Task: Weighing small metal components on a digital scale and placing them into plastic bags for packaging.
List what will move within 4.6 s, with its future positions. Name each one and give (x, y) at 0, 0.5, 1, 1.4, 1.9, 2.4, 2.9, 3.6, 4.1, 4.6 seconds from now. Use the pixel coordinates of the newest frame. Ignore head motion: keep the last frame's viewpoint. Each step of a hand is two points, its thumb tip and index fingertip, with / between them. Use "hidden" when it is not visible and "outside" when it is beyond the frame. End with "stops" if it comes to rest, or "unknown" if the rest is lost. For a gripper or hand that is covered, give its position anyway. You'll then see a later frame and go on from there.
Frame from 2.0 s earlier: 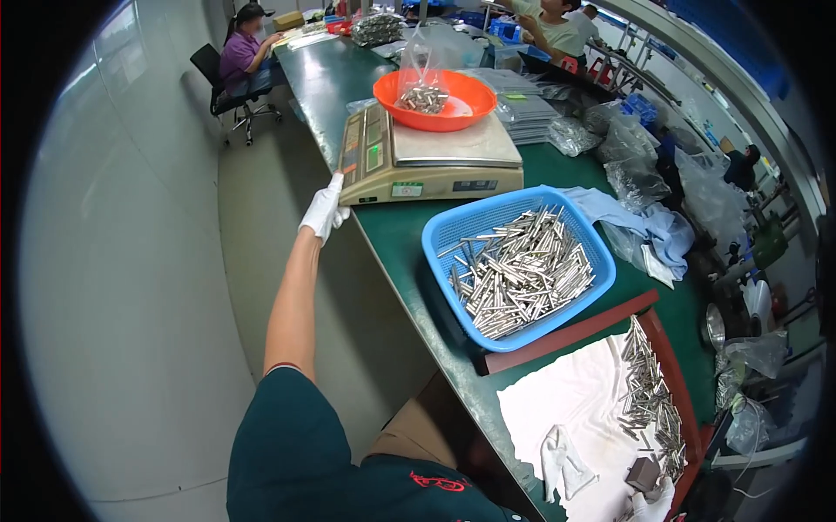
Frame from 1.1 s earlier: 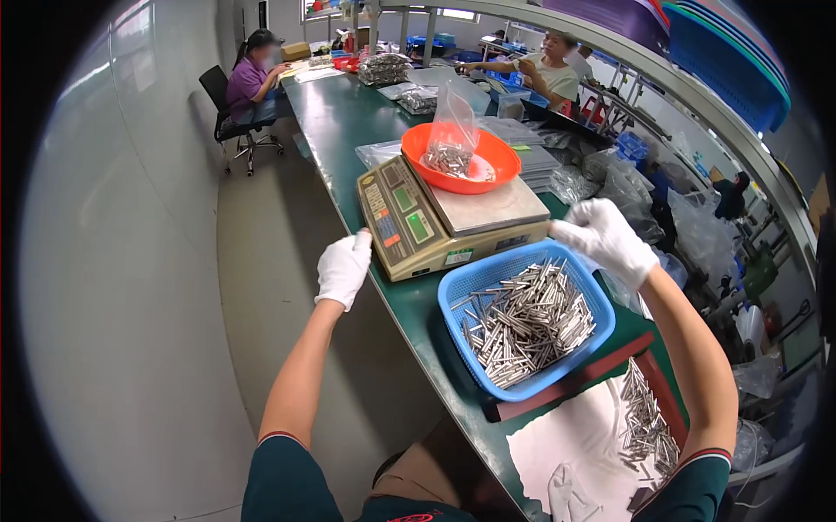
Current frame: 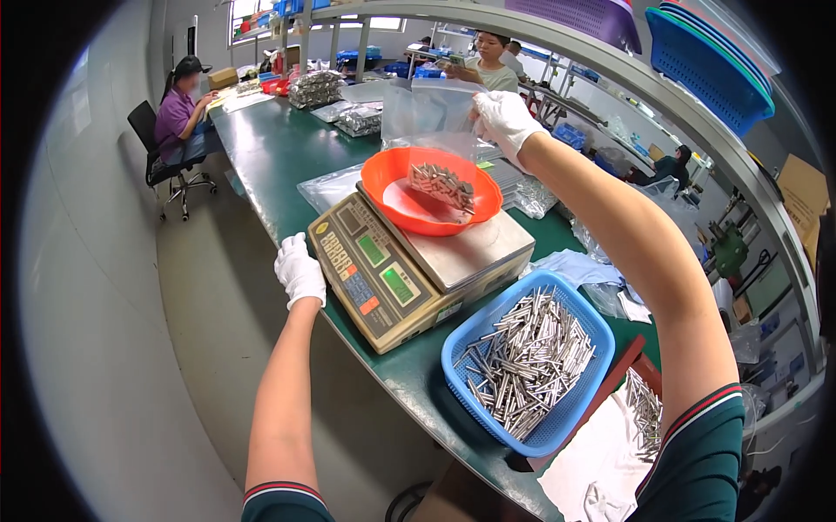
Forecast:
clear plastic bag of metal pins: (441, 154) (572, 148) (558, 203) (553, 206) (540, 210) stops
left hand: (299, 250)/(297, 237) (294, 248)/(294, 239) (283, 253)/(280, 238) (289, 248)/(282, 237) (278, 259)/(269, 239) (334, 330)/(351, 310) (352, 331)/(365, 309) (295, 269)/(303, 245) (321, 287)/(337, 267) (323, 285)/(338, 270)
right hand: (468, 97)/(465, 120) (595, 90)/(593, 111) (580, 162)/(574, 178) (582, 194)/(591, 195) (580, 455)/(570, 451) outside/(569, 521) outside/(566, 517) outside/(564, 516) stops

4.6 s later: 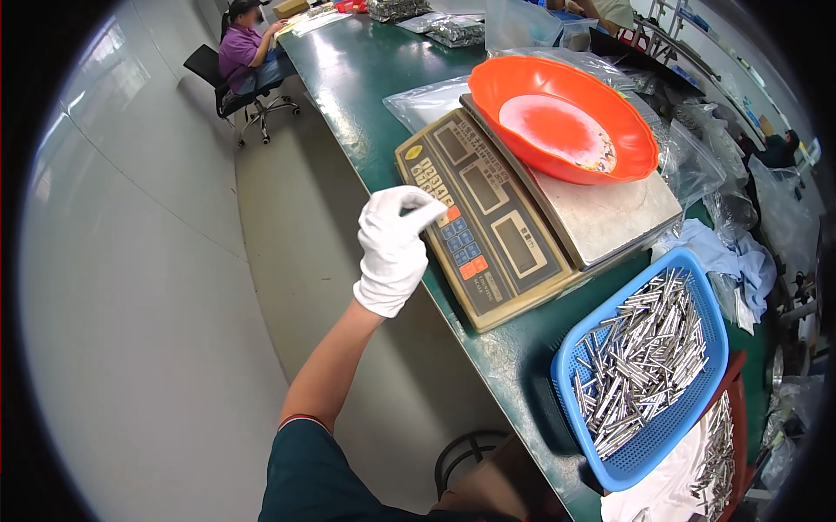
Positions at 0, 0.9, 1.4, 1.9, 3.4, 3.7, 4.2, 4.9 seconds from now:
left hand: (414, 226)/(436, 209) (449, 80)/(458, 90) (377, 102)/(377, 105) (380, 165)/(392, 157) (385, 201)/(394, 212) (388, 213)/(397, 231) (391, 233)/(399, 240) (389, 222)/(395, 242)
right hand: outside outside outside outside (603, 498)/(610, 494) (612, 477)/(617, 471) outside (696, 457)/(709, 454)

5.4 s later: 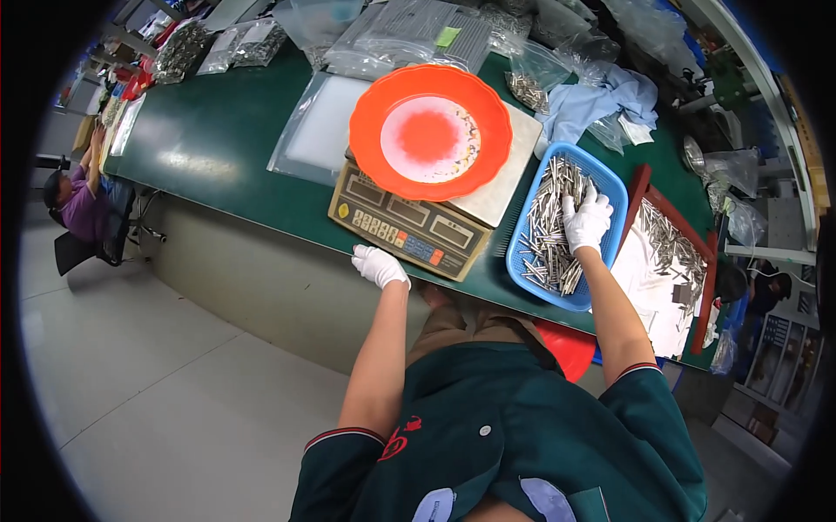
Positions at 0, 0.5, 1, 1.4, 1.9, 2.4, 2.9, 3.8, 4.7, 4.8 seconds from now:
handful of metal pins: hidden (589, 217) (568, 238) (569, 253) (595, 249) (589, 252) (612, 248) (596, 244) (599, 253) (597, 253)
left hand: (350, 246)/(357, 250) (340, 194)/(322, 187) (376, 181)/(359, 165) (375, 193)/(347, 175) (561, 212)/(581, 221) (567, 222)/(583, 225) (577, 220)/(591, 224) (576, 217)/(586, 222) (568, 232)/(574, 241) (573, 240)/(574, 251)
right hand: (565, 199)/(589, 191) (583, 207)/(578, 207) (573, 218)/(569, 218) (572, 230)/(563, 230) (595, 237)/(581, 240) (584, 244)/(575, 232) (615, 223)/(600, 210) (596, 235)/(587, 212) (601, 229)/(595, 225) (598, 230)/(591, 227)

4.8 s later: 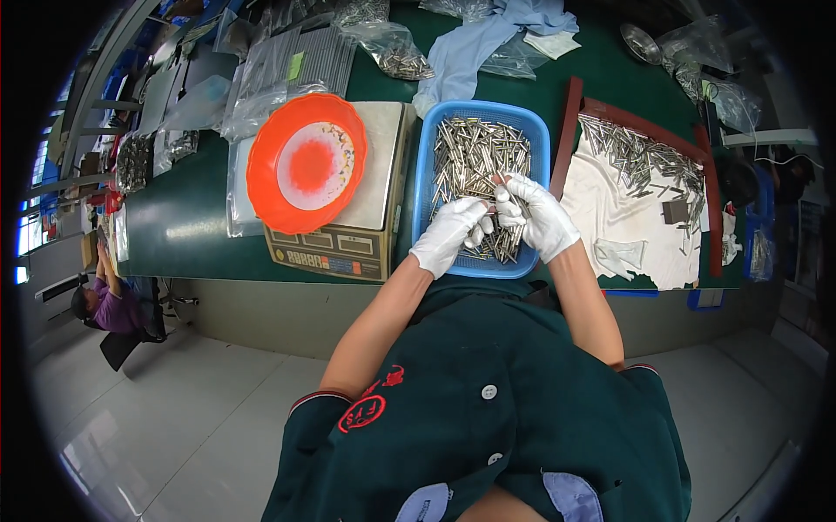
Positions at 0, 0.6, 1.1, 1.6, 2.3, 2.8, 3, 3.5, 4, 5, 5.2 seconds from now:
handful of metal pins: (512, 206) (516, 208) (495, 218) (513, 209) (505, 224) (504, 228) (503, 228) (508, 231) (503, 222) (496, 204) (496, 208)
small bunch of metal pins: (475, 219) (456, 224) (459, 235) (466, 237) (459, 228) (462, 234) (461, 234) (323, 163) (329, 166) (344, 174) (344, 174)
left hand: (479, 202)/(487, 213) (464, 206)/(473, 206) (479, 213)/(484, 227) (468, 212)/(480, 218) (445, 196)/(460, 201) (447, 200)/(457, 208) (443, 199)/(455, 206) (314, 174)/(312, 179) (342, 166)/(339, 160) (479, 222)/(473, 214) (486, 221)/(482, 235)
right hand: (505, 180)/(494, 180) (505, 183)/(502, 188) (479, 199)/(482, 207) (509, 180)/(488, 190) (504, 193)/(487, 197) (503, 202)/(488, 205) (501, 202)/(487, 204) (501, 207)/(490, 209) (502, 199)/(486, 201) (504, 185)/(492, 181) (499, 188)/(486, 185)

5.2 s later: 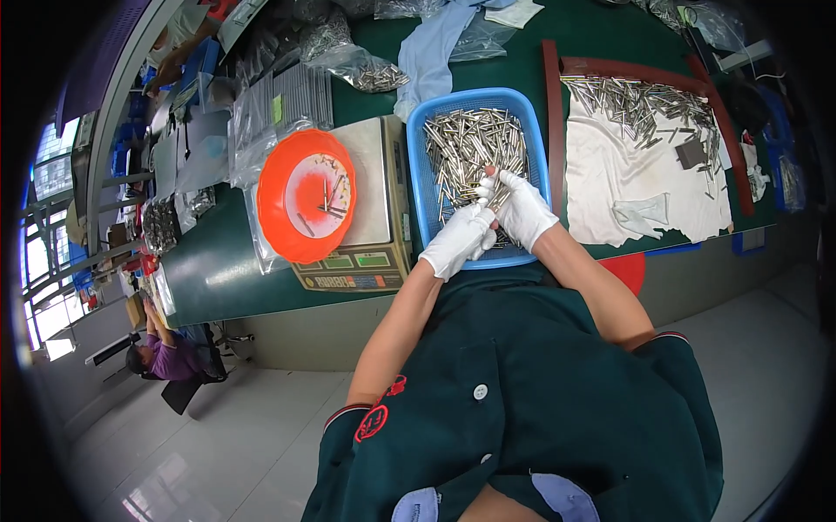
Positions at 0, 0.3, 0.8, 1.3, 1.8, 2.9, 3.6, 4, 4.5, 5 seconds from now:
handful of metal pins: (498, 193) (493, 192) (467, 197) (457, 198) (305, 199) (290, 209) stops
small bunch of metal pins: hidden hidden hidden hidden hidden hidden (471, 187) (483, 198) (481, 202) (463, 210)
left hand: (489, 209)/(489, 223) (484, 214)/(488, 228) (464, 210)/(474, 217) (447, 204)/(459, 213) (294, 211)/(295, 213) (469, 189)/(470, 188) (471, 197)/(482, 202) (483, 206)/(487, 207) (486, 212)/(479, 214) (461, 210)/(467, 219)
right hand: (497, 172)/(483, 172) (497, 170)/(484, 170) (467, 189)/(470, 186) (463, 196)/(461, 192) (491, 171)/(466, 176) (526, 162)/(506, 165) (512, 170)/(495, 171) (494, 181)/(485, 184) (488, 189)/(475, 188) (498, 182)/(484, 182)

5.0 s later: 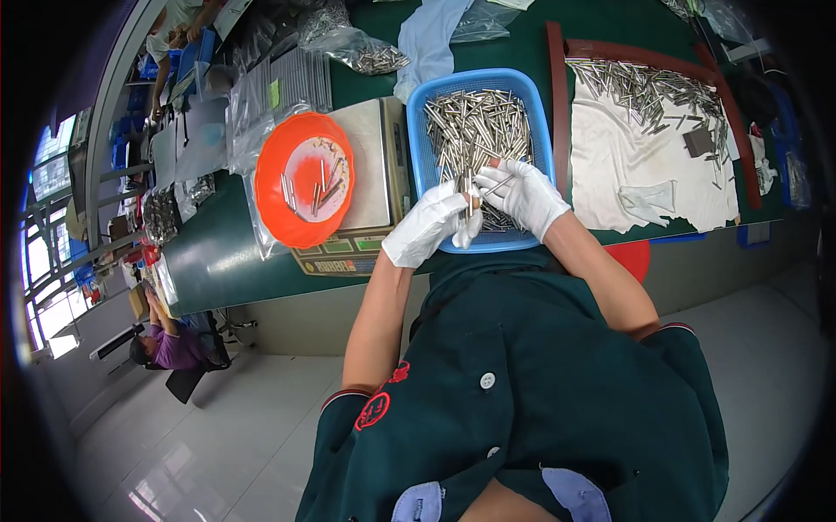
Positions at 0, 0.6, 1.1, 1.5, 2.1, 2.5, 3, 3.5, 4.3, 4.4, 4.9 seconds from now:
small bunch of metal pins: (466, 192) (327, 184) hidden hidden hidden hidden hidden hidden hidden hidden hidden
small bunch of metal pins: hidden hidden hidden hidden (486, 203) (491, 198) (486, 197) (484, 206) (486, 218) (486, 218) (488, 227)
left hand: (464, 192)/(470, 202) (317, 200)/(313, 202) (451, 195)/(444, 181) (473, 188)/(472, 184) (490, 190)/(500, 197) (485, 200)/(505, 189) (490, 204)/(500, 191) (486, 220)/(496, 201) (494, 241)/(501, 211) stops
right hand: (502, 165)/(488, 165) (513, 167)/(501, 157) (513, 161)/(503, 150) (517, 162)/(507, 151) (481, 172)/(474, 167) (491, 172)/(475, 173) (492, 175)/(474, 176) (506, 155)/(463, 170) (500, 167)/(458, 184) (497, 169)/(457, 186) (478, 200)/(461, 207)

